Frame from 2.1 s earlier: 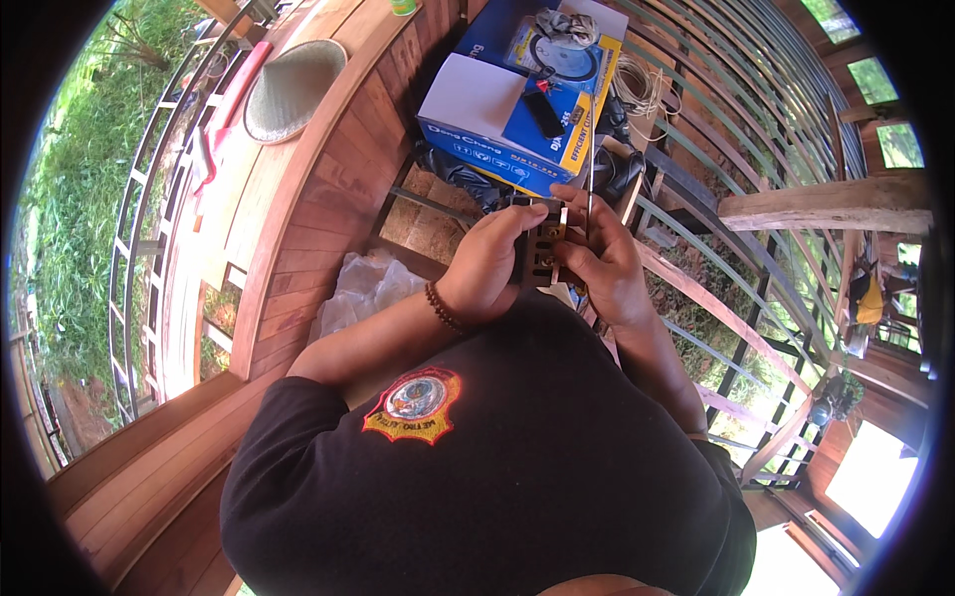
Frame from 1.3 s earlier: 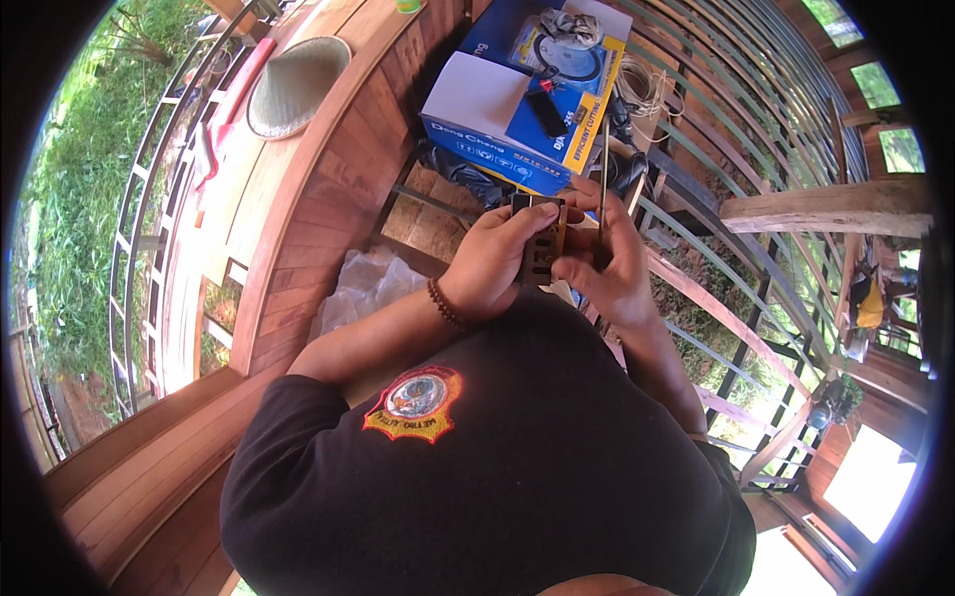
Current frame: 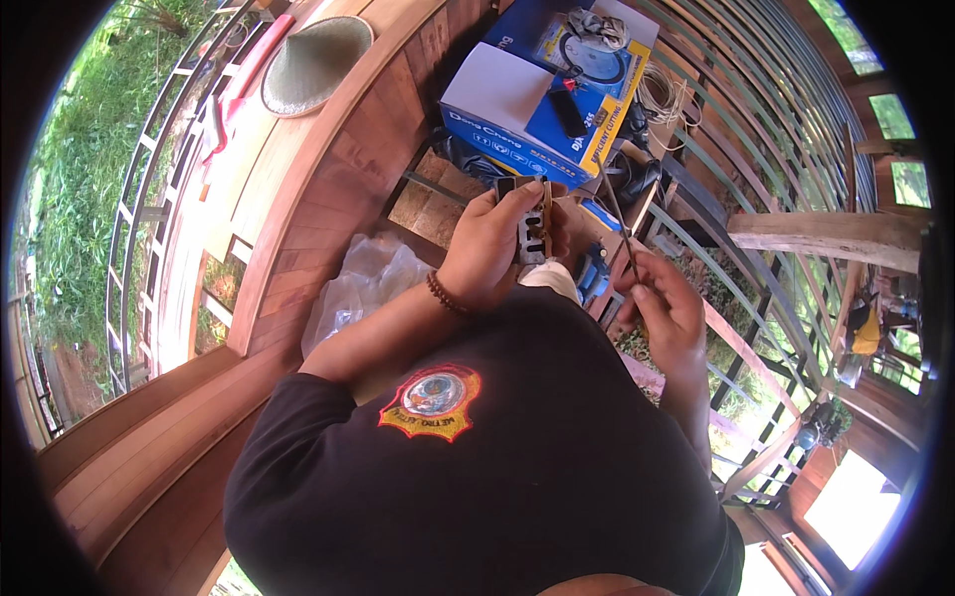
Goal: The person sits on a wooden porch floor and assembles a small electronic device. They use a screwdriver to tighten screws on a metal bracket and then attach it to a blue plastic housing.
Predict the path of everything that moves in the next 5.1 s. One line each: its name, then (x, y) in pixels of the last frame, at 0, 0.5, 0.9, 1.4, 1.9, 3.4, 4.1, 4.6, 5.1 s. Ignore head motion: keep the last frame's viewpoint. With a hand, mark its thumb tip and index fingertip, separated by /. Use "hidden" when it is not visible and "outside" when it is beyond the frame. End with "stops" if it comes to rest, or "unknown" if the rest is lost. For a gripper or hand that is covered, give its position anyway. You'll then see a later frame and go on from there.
slotted metal bracket on black holder: (531, 223) (525, 218) (533, 219) (536, 220) (545, 233) (545, 238) (537, 226) (548, 226) (546, 224)
long screwdriver with yellow handle: (627, 243) (642, 274) (653, 283) (657, 279) (685, 263) (669, 224) (746, 275) (721, 280) (713, 271)
left hand: (535, 187)/(564, 195) (524, 182)/(553, 182) (528, 177)/(558, 183) (544, 185)/(563, 190) (552, 197)/(567, 208) (551, 201)/(573, 214) (539, 185)/(563, 199) (551, 184)/(570, 198) (548, 183)/(569, 196)
right hand: (640, 288)/(630, 256) (671, 326)/(663, 294) (676, 320)/(672, 295) (681, 318)/(674, 292) (707, 282)/(711, 257) (674, 218)/(694, 185) (757, 291)/(777, 275) (737, 297)/(751, 282) (728, 288)/(743, 273)

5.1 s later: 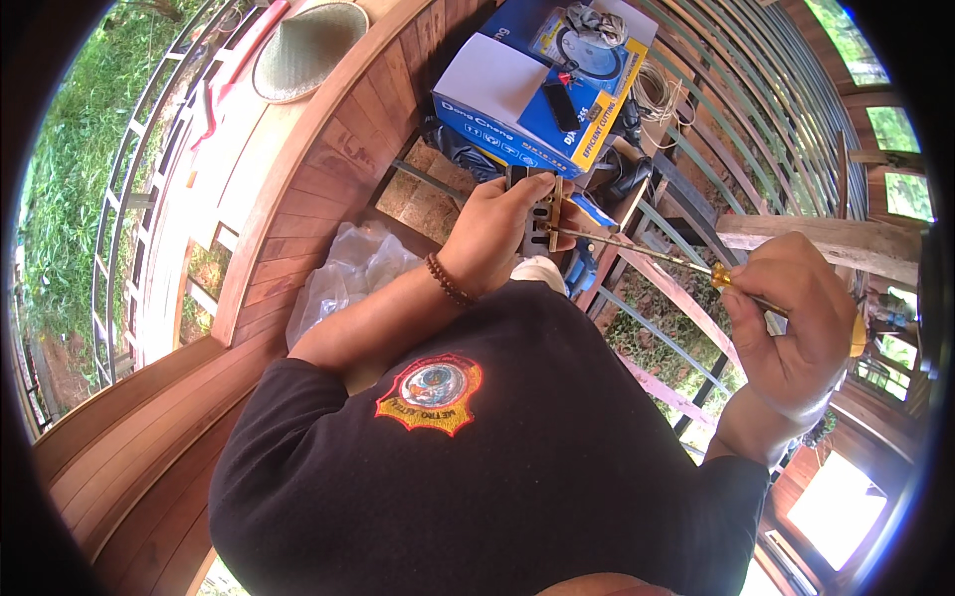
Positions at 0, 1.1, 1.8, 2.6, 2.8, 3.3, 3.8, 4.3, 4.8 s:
slotted metal bracket on black holder: (540, 218) (538, 223) (539, 230) (540, 232) (538, 232) (540, 240) (543, 233) (525, 213) (531, 207)
long screwdriver with yellow handle: (713, 273) (693, 281) (668, 288) (675, 285) (678, 283) (693, 309) (662, 295) (669, 271) (675, 280)
left hand: (544, 176)/(565, 190) (546, 185)/(562, 197) (545, 190)/(565, 201) (546, 194)/(571, 207) (547, 194)/(571, 207) (551, 199)/(569, 215) (537, 194)/(552, 209) (529, 171)/(543, 187) (525, 166)/(540, 182)
right hand: (727, 290)/(743, 276) (691, 322)/(730, 288) (659, 322)/(703, 279) (677, 324)/(711, 291) (677, 317)/(714, 274) (698, 342)/(721, 315) (672, 312)/(700, 284) (684, 287)/(706, 272) (699, 293)/(715, 278)

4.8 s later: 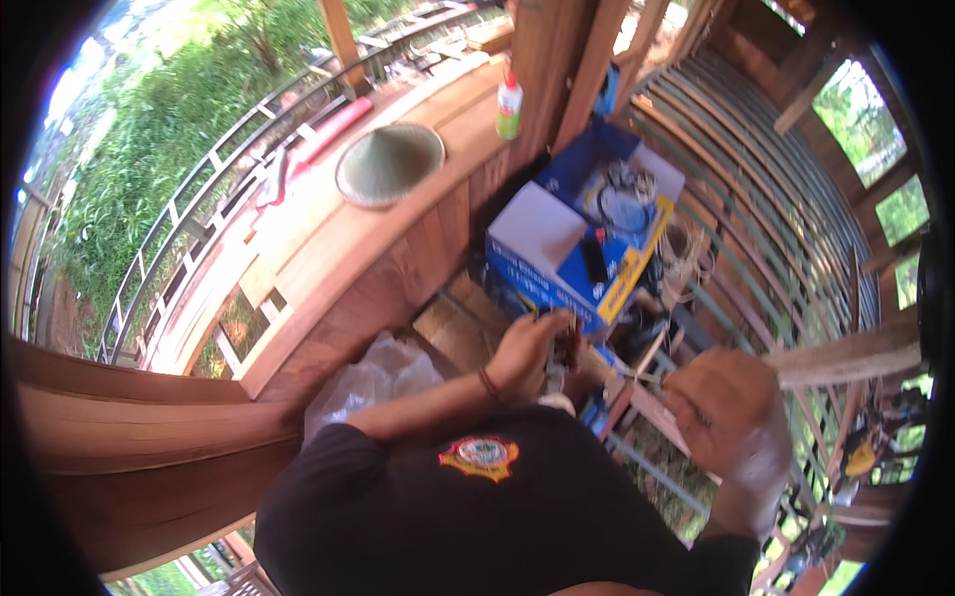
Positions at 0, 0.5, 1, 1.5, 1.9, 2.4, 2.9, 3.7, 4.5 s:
slotted metal bracket on black holder: (561, 343) (561, 348) (571, 362) (573, 351) (563, 340) (563, 333) (560, 345) (546, 349) (545, 341)
long screwdriver with yellow handle: (657, 386) (672, 351) (631, 361) (624, 359) (622, 351) (598, 339) (591, 335) (580, 340) (586, 347)
left hand: (561, 310)/(570, 324) (563, 310)/(591, 334) (570, 318)/(593, 339) (571, 309)/(597, 327) (556, 302)/(584, 312) (561, 305)/(576, 305) (548, 273)/(584, 320) (545, 285)/(560, 326) (536, 300)/(559, 321)
right hand: (674, 395)/(684, 382) (645, 391)/(652, 361) (597, 394)/(610, 336) (593, 396)/(610, 331) (601, 390)/(610, 351) (578, 363)/(577, 351) (570, 361)/(560, 348) (560, 366)/(555, 351) (576, 373)/(568, 369)

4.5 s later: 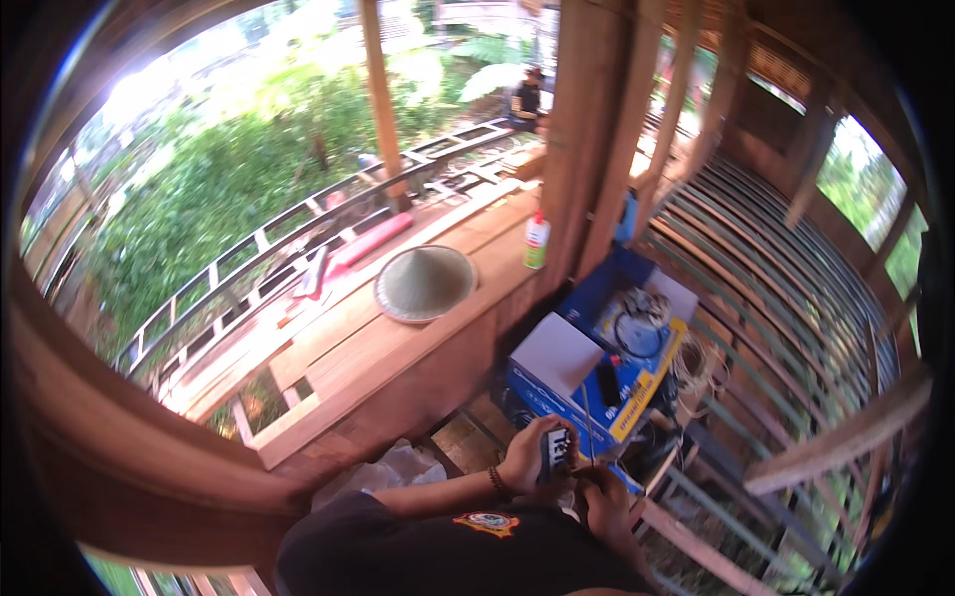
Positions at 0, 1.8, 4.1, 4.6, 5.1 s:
slotted metal bracket on black holder: (557, 451) (467, 430) hidden hidden (519, 427)
long screwdriver with yellow handle: (594, 459) hidden (547, 474) (555, 483) (568, 478)
left hand: (551, 417)/(570, 436) (441, 419)/(471, 420) (455, 425)/(459, 422) (476, 408)/(484, 414) (512, 411)/(517, 412)

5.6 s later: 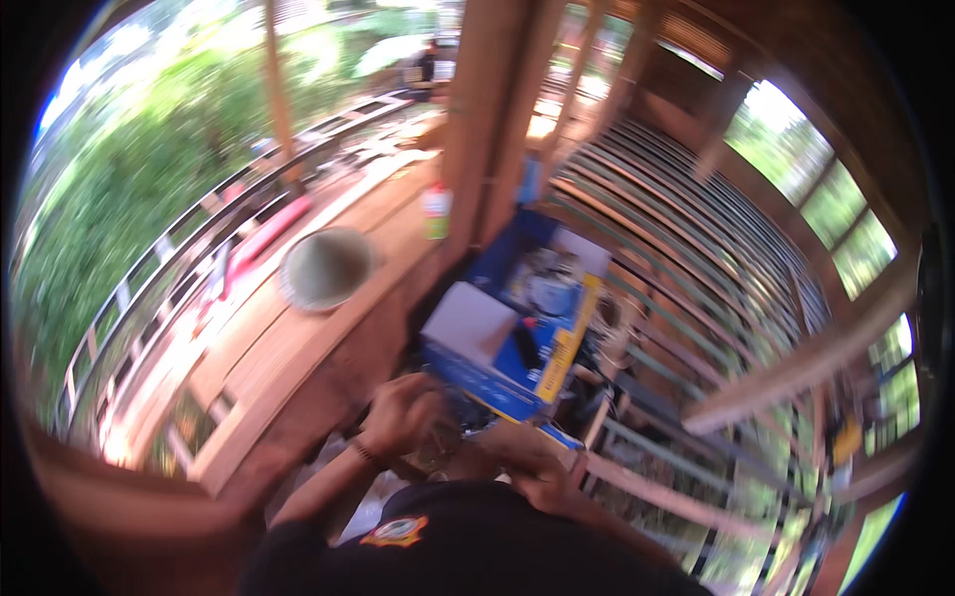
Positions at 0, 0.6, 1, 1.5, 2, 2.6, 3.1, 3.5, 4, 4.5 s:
slotted metal bracket on black holder: (438, 404) (442, 394) (481, 397) (567, 425) (624, 465) (651, 492) (645, 500) (647, 496) (641, 488) (658, 502)
long screwdriver with yellow handle: (501, 457) (506, 462) (531, 463) (598, 498) (619, 524) (642, 552) (629, 553) (622, 561) stops
left hand: (433, 395)/(436, 391) (452, 378)/(451, 389) (492, 368)/(495, 388) (578, 395)/(576, 417) (634, 438)/(639, 452) (669, 464)/(662, 481) (663, 481)/(649, 492) (665, 482)/(653, 489) (656, 474)/(646, 484) (671, 495)/(663, 500)
right hand: (508, 476)/(493, 453) (508, 473)/(499, 447) (530, 480)/(531, 459) (596, 518)/(602, 501) (635, 565)/(645, 544) (643, 577)/(653, 558) (626, 574)/(636, 558) (620, 572)/(621, 568) (621, 568)/(627, 554) (617, 566)/(615, 566)

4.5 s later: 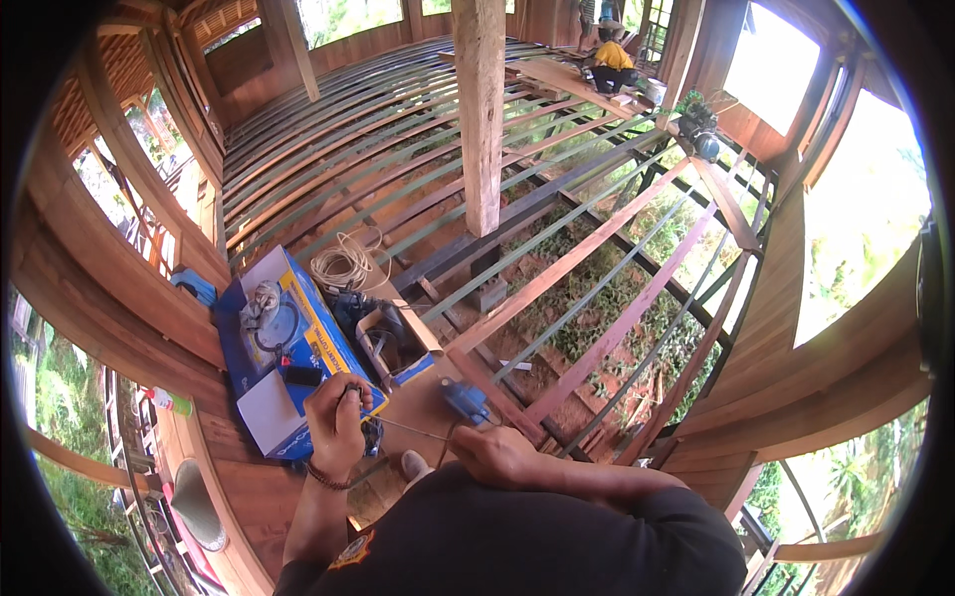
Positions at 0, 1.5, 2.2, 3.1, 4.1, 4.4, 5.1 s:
long screwdriver with yellow handle: (445, 440) (425, 429) (424, 419) (424, 420) (429, 421) (421, 421) (421, 423)
left hand: (352, 391)/(365, 395) (328, 390)/(355, 392) (324, 388)/(354, 391) (327, 386)/(358, 391) (323, 393)/(357, 394) stops
right hand: (455, 451)/(461, 449) (458, 443)/(428, 425) (466, 435)/(428, 416) stops

